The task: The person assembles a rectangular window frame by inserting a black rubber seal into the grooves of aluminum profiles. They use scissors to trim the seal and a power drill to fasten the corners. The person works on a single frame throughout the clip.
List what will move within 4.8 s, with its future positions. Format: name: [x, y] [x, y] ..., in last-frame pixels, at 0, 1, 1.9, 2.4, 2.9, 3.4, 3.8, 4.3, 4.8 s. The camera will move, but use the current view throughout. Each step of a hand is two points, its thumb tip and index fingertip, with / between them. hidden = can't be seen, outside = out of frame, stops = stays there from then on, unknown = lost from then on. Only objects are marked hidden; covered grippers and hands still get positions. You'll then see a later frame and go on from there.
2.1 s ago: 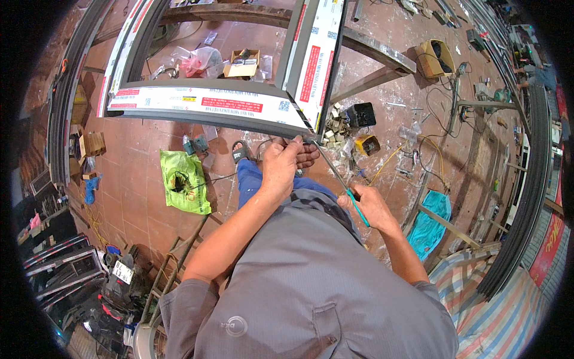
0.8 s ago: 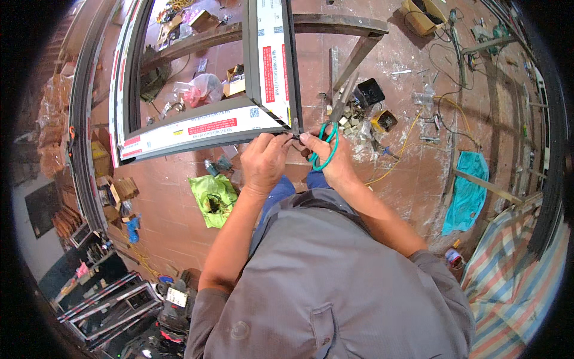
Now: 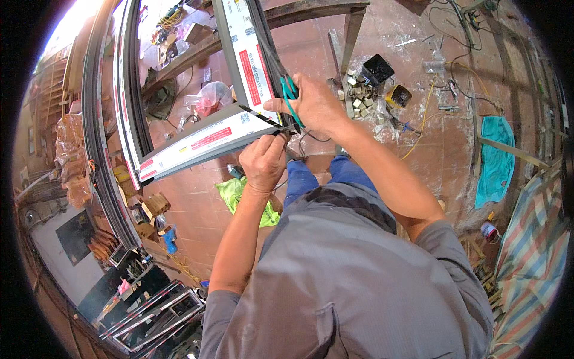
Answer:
teal-handled scissors: [282, 76] [333, 116] [313, 96] [285, 84] [287, 81] [290, 82] [331, 120] [327, 123] [325, 101]
left hand: [283, 142]/[283, 138] [296, 152]/[289, 134] [294, 159]/[286, 139] [299, 156]/[289, 135] [293, 157]/[280, 135] [289, 152]/[285, 135] [284, 142]/[286, 134] stops
right hand: [265, 106]/[292, 96] [305, 134]/[311, 123] [288, 118]/[312, 118] [273, 114]/[297, 107] [273, 113]/[293, 104] [278, 112]/[295, 105] [305, 138]/[312, 126] [308, 135]/[312, 124] [306, 130]/[311, 117]

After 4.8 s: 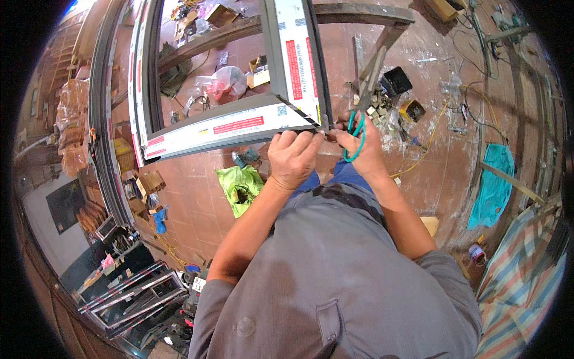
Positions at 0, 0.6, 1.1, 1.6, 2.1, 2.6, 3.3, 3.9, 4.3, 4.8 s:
teal-handled scissors: [362, 108] [360, 101] [363, 104] [359, 103] [214, 152] [142, 123] stops
aluminum window frame: [224, 127] [224, 127] [224, 127] [224, 127] [224, 127] [224, 127] [234, 135] [231, 137] [229, 134] [230, 128]
black rubber seal strip: [325, 133] [322, 130] [323, 130] [300, 133] hidden hidden hidden hidden hidden hidden
left hand: [314, 144]/[320, 136] [325, 157]/[325, 136] [318, 156]/[319, 134] [291, 160]/[281, 137] [226, 148]/[238, 134] [149, 120]/[137, 123] [237, 155]/[219, 112] [235, 152]/[216, 113] [237, 151]/[216, 113] [237, 146]/[216, 109]
right hand: [336, 133]/[341, 120] [335, 126]/[338, 117] [338, 124]/[342, 116] [337, 122]/[349, 116] [239, 172]/[239, 150] [380, 66]/[377, 71] [420, 53]/[390, 63] [371, 48]/[351, 55] [328, 50]/[305, 61] [322, 81]/[333, 81]

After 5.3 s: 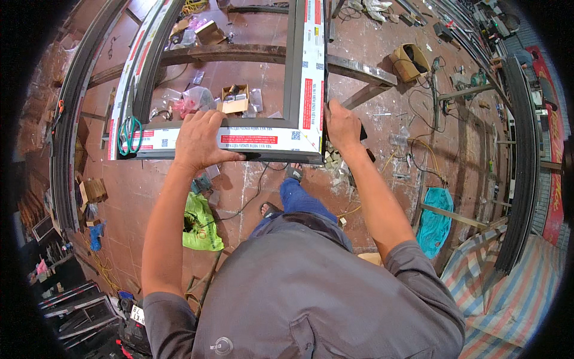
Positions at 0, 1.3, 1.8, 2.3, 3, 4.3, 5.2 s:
right hand: [325, 108]/[331, 112] [324, 139]/[331, 143] [321, 152]/[322, 158] [317, 158]/[307, 166] [316, 156]/[304, 164] [321, 145]/[327, 146] [355, 128]/[336, 125]

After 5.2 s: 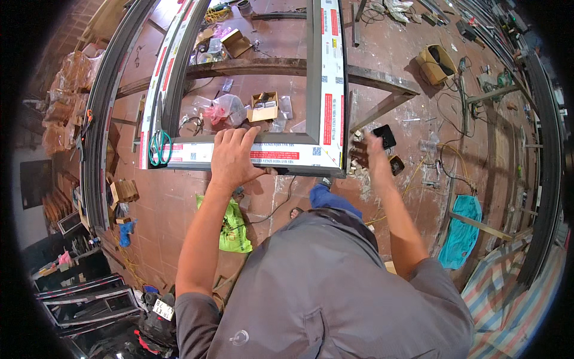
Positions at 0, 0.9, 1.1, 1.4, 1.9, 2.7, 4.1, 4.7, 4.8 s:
aluminum window frame: [251, 153] [231, 156] [228, 152] [228, 151] [233, 151] [235, 155] [243, 154] [267, 116] [267, 116]
left hand: [267, 169]/[256, 128] [276, 165]/[259, 132] [274, 167]/[259, 132] [275, 170]/[263, 132] [164, 145]/[160, 144] [165, 152]/[149, 131] [309, 175]/[312, 164] [295, 214]/[287, 205] [270, 228]/[264, 226]
right hand: [377, 137]/[360, 134] [333, 133]/[347, 113] [326, 140]/[345, 113] [326, 150]/[350, 118] [342, 150]/[350, 145] [322, 181]/[348, 162] [326, 180]/[330, 162] [350, 141]/[347, 144] [349, 140]/[345, 141]

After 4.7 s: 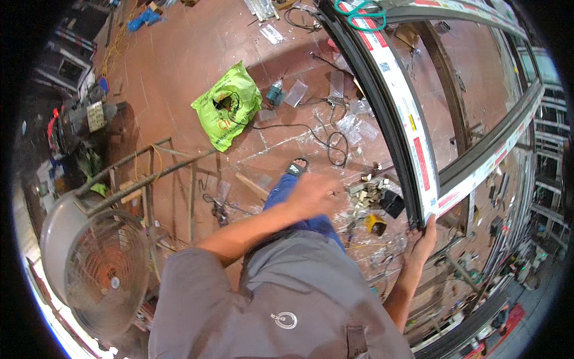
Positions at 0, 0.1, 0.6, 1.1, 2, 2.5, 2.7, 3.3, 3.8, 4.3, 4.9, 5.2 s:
aluminum window frame: [408, 121] [405, 120] [397, 71] [451, 109] [407, 140] stops
teal cordless drill: [275, 92] [275, 92] [275, 92] [278, 89] [342, 227] [362, 249] [352, 252] [328, 218] [320, 216] [317, 209] [321, 211] [341, 233]
left hand: [338, 202]/[340, 188] [292, 179]/[287, 169] [270, 133]/[263, 132] [282, 96]/[273, 88] [343, 218]/[340, 215] [361, 223]/[355, 217] [345, 248]/[350, 240] [323, 230]/[320, 226] [318, 230]/[312, 226] [314, 222]/[310, 219] [320, 219]/[315, 219] [337, 242]/[337, 237]
right hand: [433, 217]/[424, 212] [434, 216]/[426, 210] [447, 226]/[435, 224] [453, 258]/[444, 254] [347, 243]/[357, 226] [358, 243]/[354, 244] [347, 246]/[344, 245] [372, 228]/[370, 229] [366, 225]/[367, 224] [315, 216]/[314, 215] [332, 220]/[331, 219] [362, 240]/[360, 238]

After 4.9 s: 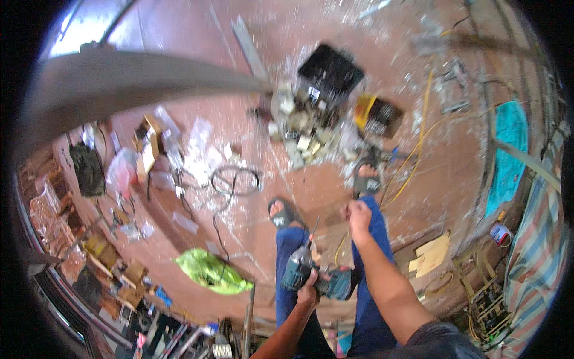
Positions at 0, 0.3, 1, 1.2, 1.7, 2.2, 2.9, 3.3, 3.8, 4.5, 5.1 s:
teal cordless drill: [298, 270] [305, 310] outside outside outside outside outside outside outside outside outside
small screw: hidden [357, 258] hidden hidden outside outside outside outside outside hidden hidden
left hand: [314, 270]/[318, 265] [327, 314]/[323, 303] outside outside outside outside outside outside outside outside outside
right hand: [350, 203]/[348, 206] [362, 253]/[357, 250] unknown

